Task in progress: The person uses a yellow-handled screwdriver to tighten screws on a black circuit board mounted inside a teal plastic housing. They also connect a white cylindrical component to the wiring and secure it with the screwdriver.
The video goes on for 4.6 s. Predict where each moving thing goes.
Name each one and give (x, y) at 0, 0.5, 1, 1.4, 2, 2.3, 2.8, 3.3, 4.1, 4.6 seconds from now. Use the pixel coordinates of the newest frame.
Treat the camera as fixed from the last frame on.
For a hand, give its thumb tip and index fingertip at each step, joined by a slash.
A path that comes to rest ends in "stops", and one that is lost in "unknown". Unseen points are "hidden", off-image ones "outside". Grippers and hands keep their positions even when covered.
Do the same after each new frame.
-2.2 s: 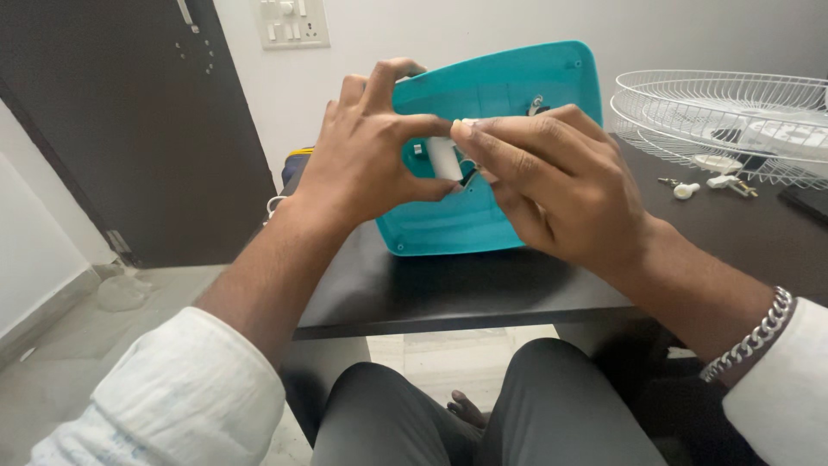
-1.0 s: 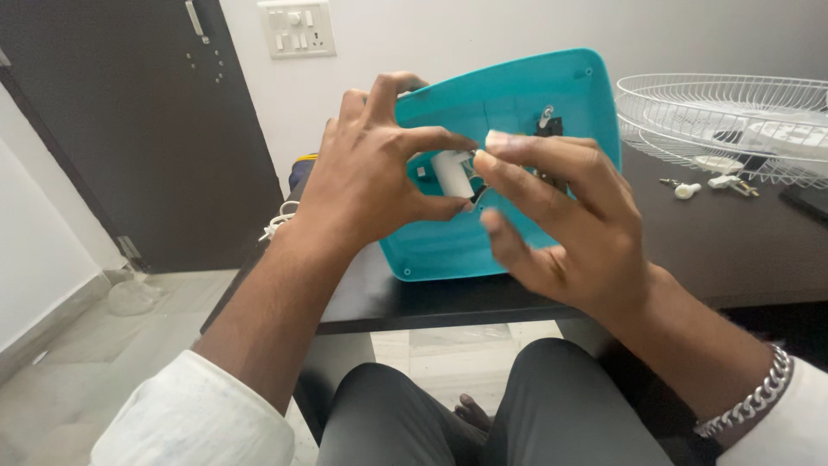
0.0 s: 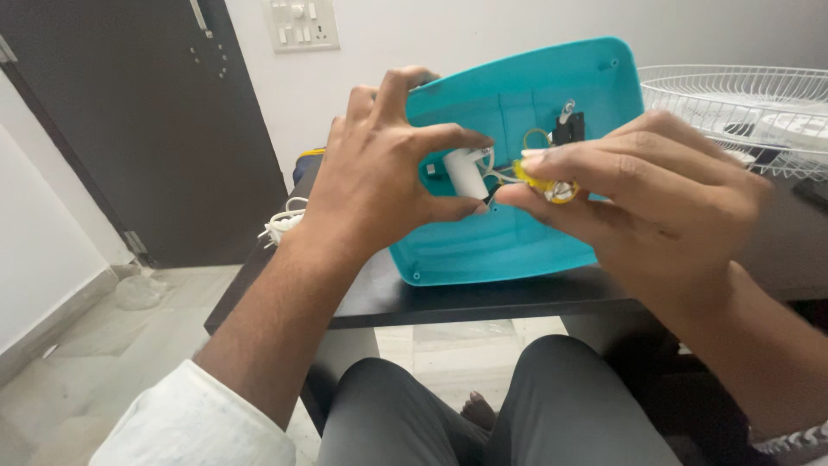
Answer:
yellow-handled screwdriver: (537, 180) (522, 168) (526, 168) (519, 174) (516, 173) (517, 174) (522, 169) hidden hidden hidden
right hand: (506, 198)/(537, 159) (488, 175)/(523, 148) (490, 175)/(523, 146) (478, 177)/(512, 150) (477, 174)/(507, 148) (477, 175)/(507, 150) (478, 184)/(502, 149) (491, 186)/(480, 161) (485, 194)/(477, 167) (491, 197)/(483, 173)

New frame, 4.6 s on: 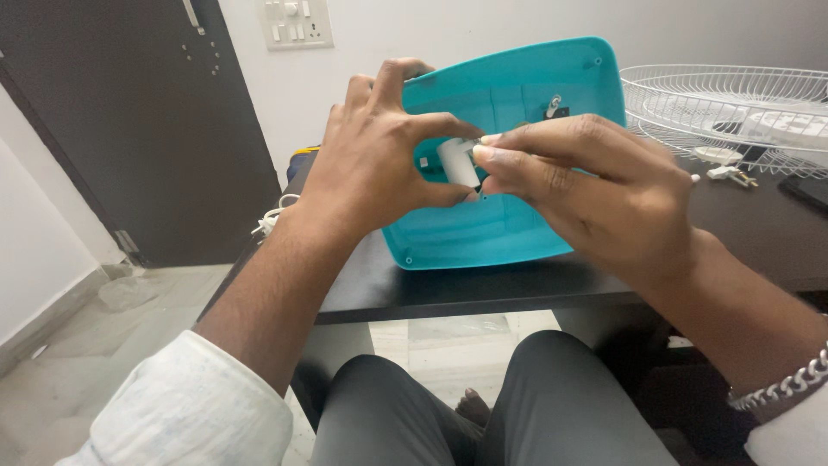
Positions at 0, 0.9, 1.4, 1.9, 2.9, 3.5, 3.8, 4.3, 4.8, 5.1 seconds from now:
yellow-handled screwdriver: hidden hidden hidden hidden (500, 143) (503, 134) (502, 147) (512, 129) (566, 133) (560, 126)
white cylindrical capacitor: (458, 163) (457, 163) (459, 164) (459, 163) (460, 161) (459, 162) (460, 164) (460, 160) (482, 155) (486, 167)
left hand: (462, 201)/(462, 137) (463, 200)/(459, 136) (464, 205)/(458, 134) (466, 204)/(460, 136) (467, 202)/(462, 130) (468, 203)/(464, 136) (467, 202)/(460, 135) (470, 203)/(464, 131) (489, 182)/(484, 122) (490, 162)/(485, 111)
right hand: (488, 181)/(479, 156) (483, 177)/(473, 151) (478, 165)/(470, 129) (483, 166)/(466, 136) (480, 158)/(485, 117) (496, 153)/(496, 96) (485, 165)/(487, 123) (484, 139)/(503, 113) (576, 154)/(592, 120) (570, 142)/(580, 119)

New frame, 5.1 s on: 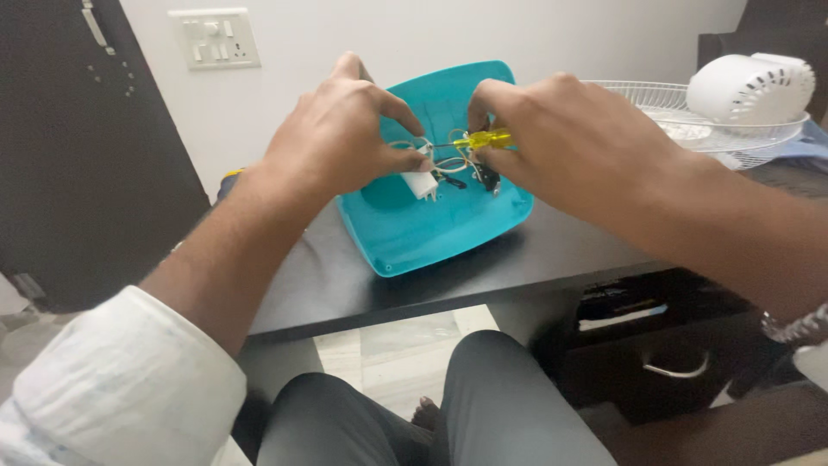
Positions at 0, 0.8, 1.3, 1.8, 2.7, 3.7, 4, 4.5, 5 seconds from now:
yellow-handled screwdriver: (479, 140) (458, 147) (455, 153) (470, 136) (464, 151) (468, 153) (460, 151) (451, 141) (455, 124)
left hand: (422, 174)/(415, 128) (421, 179)/(415, 135) (416, 184)/(411, 135) stops
right hand: (487, 154)/(495, 133) (470, 156)/(493, 136) (474, 156)/(483, 168) (491, 150)/(500, 150) (476, 164)/(484, 144) (479, 158)/(495, 158) (472, 159)/(508, 160) (462, 136)/(480, 155) (479, 128)/(493, 115)

